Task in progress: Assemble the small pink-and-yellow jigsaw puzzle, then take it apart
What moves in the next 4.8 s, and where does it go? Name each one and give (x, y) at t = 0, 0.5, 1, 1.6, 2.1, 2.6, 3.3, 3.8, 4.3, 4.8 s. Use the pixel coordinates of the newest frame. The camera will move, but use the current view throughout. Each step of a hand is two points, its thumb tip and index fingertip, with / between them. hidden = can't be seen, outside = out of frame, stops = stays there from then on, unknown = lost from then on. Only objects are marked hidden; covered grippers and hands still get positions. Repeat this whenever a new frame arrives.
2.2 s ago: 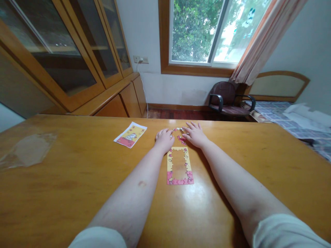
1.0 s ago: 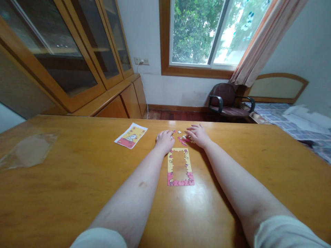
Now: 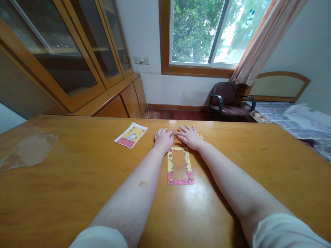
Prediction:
bunch of yellow puzzle pieces: (199, 135) (196, 136) (193, 136) hidden hidden (188, 130) (188, 129) (187, 128) (191, 130) (191, 130)
left hand: (171, 137)/(173, 132) (170, 136)/(172, 135) (168, 135)/(170, 132) (171, 138)/(174, 131) (171, 138)/(173, 136) (172, 137)/(173, 136) (171, 138)/(173, 137) (171, 136)/(175, 132) (164, 136)/(167, 130) (159, 134)/(162, 129)
right hand: (179, 136)/(176, 133) (181, 131)/(179, 129) (195, 125)/(190, 131) (179, 133)/(176, 130) (188, 134)/(186, 128) (189, 125)/(185, 120) (188, 134)/(187, 127) (189, 129)/(186, 127) (181, 139)/(176, 133) (185, 149)/(181, 138)

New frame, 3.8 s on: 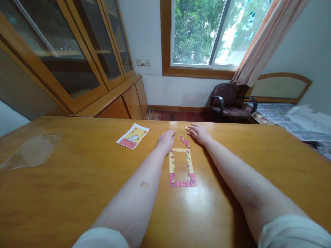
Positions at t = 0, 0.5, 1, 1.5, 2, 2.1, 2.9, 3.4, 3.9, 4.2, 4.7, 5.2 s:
bunch of pink puzzle pieces: (185, 141) hidden hidden hidden hidden hidden hidden hidden (197, 150) stops
left hand: (173, 137)/(176, 133) (165, 137)/(168, 131) (160, 135)/(164, 130) (179, 146)/(184, 146) (185, 188)/(181, 158) (184, 184)/(179, 157) (176, 170)/(172, 149) (174, 173)/(176, 151) (173, 166)/(174, 148) unknown
right hand: (190, 130)/(188, 128) (183, 140)/(177, 134) (187, 150)/(183, 139) (188, 149)/(186, 139) (189, 150)/(189, 140) (189, 151)/(189, 140) (187, 158)/(183, 147) (183, 164)/(181, 147) (200, 151)/(200, 146) (197, 150)/(194, 147) (202, 149)/(197, 145) (198, 145)/(197, 140)

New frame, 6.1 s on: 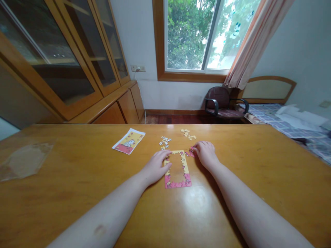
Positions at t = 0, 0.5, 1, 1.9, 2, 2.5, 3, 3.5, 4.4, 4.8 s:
pink-and-white puzzle piece: (193, 148) (175, 173) (176, 173) (172, 175) stops
left hand: (169, 163)/(172, 153) (167, 166)/(169, 165) (166, 169)/(165, 170) (166, 173)/(162, 174) (165, 173)/(162, 174) (166, 173)/(163, 174) (167, 173)/(163, 174) (167, 173)/(163, 174) (168, 170)/(161, 172) (168, 169)/(161, 172)
right hand: (193, 148)/(194, 149) (176, 173)/(175, 172) (176, 177)/(177, 173) (173, 177)/(174, 178) (173, 177)/(173, 178) (174, 179)/(172, 178) (174, 182)/(171, 180) (172, 186)/(169, 181) (189, 154)/(184, 154) (189, 156)/(183, 154)

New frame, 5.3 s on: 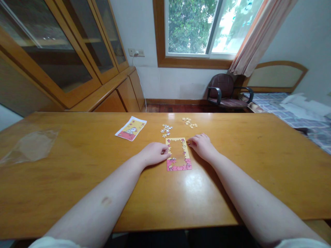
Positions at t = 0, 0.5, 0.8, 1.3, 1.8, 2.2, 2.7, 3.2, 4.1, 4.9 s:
pink-and-white puzzle piece: (189, 144) (178, 152) (177, 154) (176, 157) (176, 160) stops
pink-and-white puzzle piece: hidden hidden hidden hidden hidden hidden hidden hidden (192, 141) (178, 153)
left hand: (170, 155)/(163, 157) (174, 152)/(175, 152) (176, 154)/(175, 156) (174, 158)/(174, 155) (173, 160)/(174, 159) (170, 159)/(171, 158) (169, 159)/(172, 159) (169, 159)/(172, 160) (171, 159)/(171, 160) (176, 154)/(176, 155)
right hand: (190, 144)/(188, 143) (180, 154)/(181, 154) (178, 155)/(180, 154) (180, 158)/(179, 159) (179, 162)/(179, 163) (179, 162)/(179, 163) (180, 162)/(178, 163) (179, 164)/(178, 163) (192, 141)/(193, 141) (179, 153)/(177, 152)

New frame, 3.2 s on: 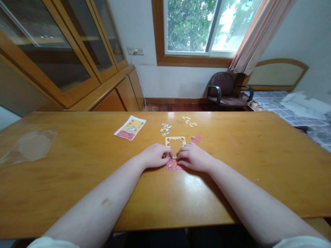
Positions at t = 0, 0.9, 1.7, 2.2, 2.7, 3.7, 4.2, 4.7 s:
pink-and-white puzzle piece: hidden (192, 140) (177, 152) (177, 151) (181, 154) (180, 159) stops
left hand: (169, 158)/(172, 159) (171, 158)/(171, 160) (175, 154)/(176, 154) (175, 153)/(174, 155) (176, 156)/(177, 153) (176, 161)/(177, 160) stops
right hand: (178, 163)/(178, 162) (192, 140)/(193, 140) (179, 152)/(177, 151) (180, 154)/(179, 152) (185, 154)/(182, 154) (186, 161)/(182, 162) (188, 160)/(182, 162) (189, 160)/(184, 162)

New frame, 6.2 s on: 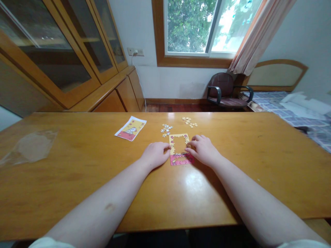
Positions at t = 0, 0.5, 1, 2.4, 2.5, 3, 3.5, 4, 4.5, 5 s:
pink-and-yellow puzzle border: (180, 149) (181, 145) (183, 144) stops
pink puzzle piece: hidden hidden hidden (196, 144) (195, 145) (197, 146) (193, 148) (188, 150) stops
right hand: (185, 149)/(188, 147) (186, 148)/(188, 143) (187, 146)/(190, 144) (197, 143)/(199, 144) (196, 145)/(199, 145) (198, 146)/(200, 149) (197, 149)/(196, 149) (192, 152)/(189, 151) (192, 152)/(189, 155) (192, 152)/(189, 155)

